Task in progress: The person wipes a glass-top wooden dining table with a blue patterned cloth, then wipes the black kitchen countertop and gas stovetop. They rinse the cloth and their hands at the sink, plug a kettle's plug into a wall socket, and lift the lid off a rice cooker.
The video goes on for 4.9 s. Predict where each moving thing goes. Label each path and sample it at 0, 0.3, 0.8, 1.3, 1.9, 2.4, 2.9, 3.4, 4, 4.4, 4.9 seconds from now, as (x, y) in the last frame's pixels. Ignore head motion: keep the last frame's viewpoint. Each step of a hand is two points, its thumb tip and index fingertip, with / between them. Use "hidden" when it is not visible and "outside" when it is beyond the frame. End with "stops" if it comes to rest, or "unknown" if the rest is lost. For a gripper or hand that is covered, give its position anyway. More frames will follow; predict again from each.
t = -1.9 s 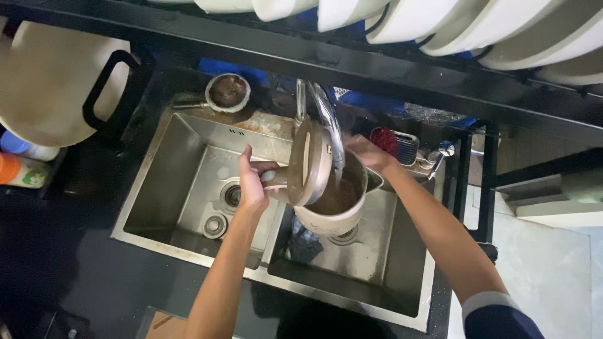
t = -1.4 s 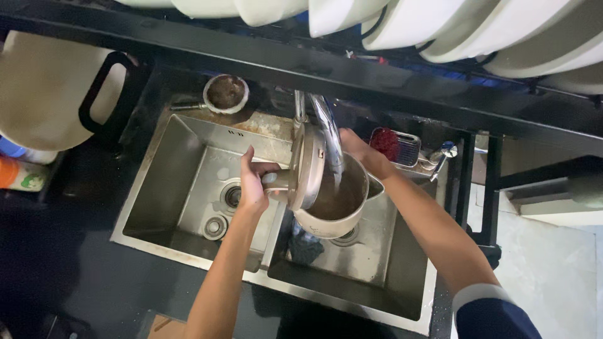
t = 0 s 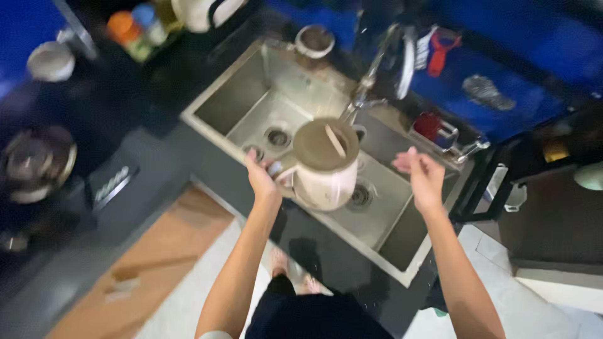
beige electric kettle: (325, 165) (279, 168) (196, 222) outside outside outside outside outside outside outside outside
left hand: (248, 155)/(264, 155) (197, 191)/(233, 187) (116, 289)/(154, 264) outside outside outside outside outside outside outside outside
right hand: (411, 153)/(400, 160) (391, 142)/(379, 150) (226, 192)/(225, 190) outside outside outside outside outside outside outside outside

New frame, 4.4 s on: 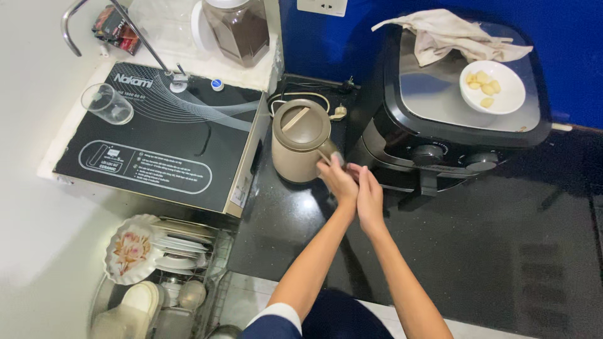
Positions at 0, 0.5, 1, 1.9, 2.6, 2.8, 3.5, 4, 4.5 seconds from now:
cream power plug with cord: (338, 112) (338, 112) (344, 141) (331, 19) (331, 15) (331, 16) (331, 15) (326, 12) (326, 12)
left hand: (332, 155)/(332, 155) (320, 106)/(313, 102) (336, 152)/(332, 142) (330, 37)/(328, 41) (329, 35)/(328, 32) (331, 36)/(331, 37) (331, 32)/(330, 33) (350, 165)/(347, 123) (423, 263)/(427, 241)
right hand: (363, 169)/(347, 168) (355, 153)/(357, 134) (356, 138)/(341, 136) (335, 31)/(338, 33) (331, 23)/(334, 29) (333, 24)/(335, 28) (332, 22)/(338, 24) (352, 168)/(354, 158) (441, 262)/(431, 246)

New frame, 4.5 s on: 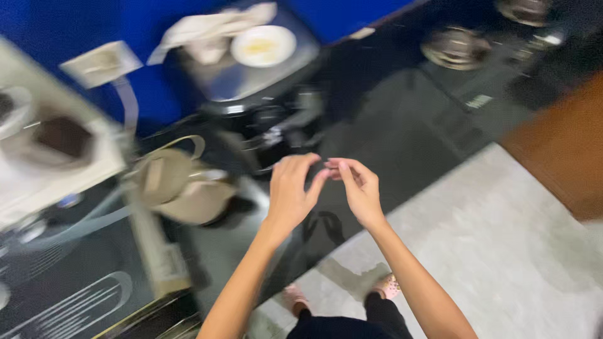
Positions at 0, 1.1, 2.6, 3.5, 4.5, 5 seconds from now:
left hand: (327, 175)/(316, 159) outside outside outside outside outside
right hand: (342, 165)/(331, 161) outside outside outside outside outside

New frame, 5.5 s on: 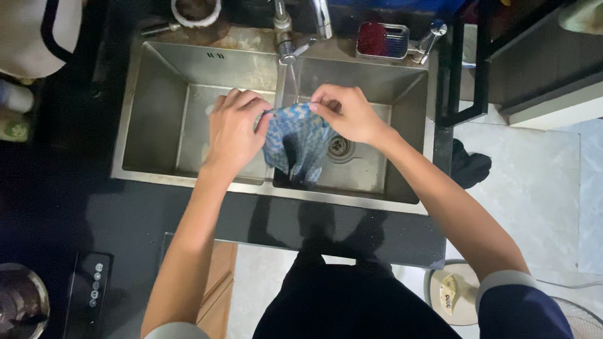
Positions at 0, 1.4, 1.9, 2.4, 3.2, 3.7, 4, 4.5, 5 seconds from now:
blue patterned cloth: (296, 141) (314, 163) (307, 128) (309, 164) (306, 168) (307, 162) stops
light green hand towel: (582, 15) (582, 15) (582, 15) (582, 15) (582, 15) (582, 15) outside outside outside
left hand: (268, 119)/(267, 112) (297, 144)/(299, 144) (287, 117)/(289, 111) (297, 185)/(296, 183) (307, 160)/(308, 153) (410, 131)/(415, 118) outside outside (411, 141)/(387, 116)
right hand: (314, 110)/(316, 106) (335, 154)/(330, 149) (325, 116)/(324, 111) (320, 193)/(318, 191) (310, 145)/(304, 137) (425, 131)/(426, 115) outside outside (433, 136)/(427, 121)

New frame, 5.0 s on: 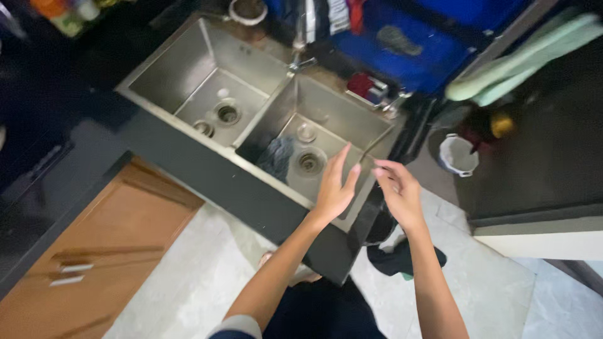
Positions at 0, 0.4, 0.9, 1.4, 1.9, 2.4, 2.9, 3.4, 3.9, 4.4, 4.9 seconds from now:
left hand: (358, 165)/(349, 139) (296, 184)/(279, 167) (193, 259)/(153, 261) outside unknown
right hand: (378, 172)/(379, 160) (334, 163)/(330, 153) (213, 217)/(195, 208) outside outside unknown

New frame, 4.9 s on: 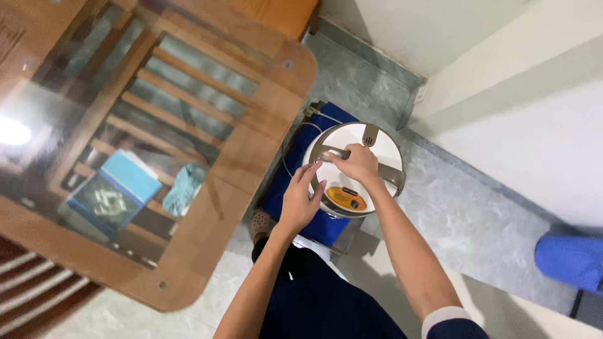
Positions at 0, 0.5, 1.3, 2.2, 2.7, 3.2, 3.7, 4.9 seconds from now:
rice cooker lid: (356, 169) (387, 178) (443, 199) stops
dark inner pot with rice and paddle: hidden (342, 167) (342, 167) (350, 175) (349, 177) (350, 178) (350, 177) (367, 241)
left hand: (325, 182)/(320, 162) (357, 175)/(360, 166) (391, 202)/(393, 198) (306, 157)/(308, 148) (319, 147)/(321, 143) (309, 166)/(301, 151) (310, 165)/(303, 151) (333, 177)/(319, 169)
right hand: (327, 157)/(346, 163) (406, 163)/(401, 173) (426, 262)/(416, 253) (356, 212)/(356, 223) (345, 214)/(347, 227) (349, 220)/(350, 232) (352, 212)/(352, 226) (380, 263)/(375, 279)

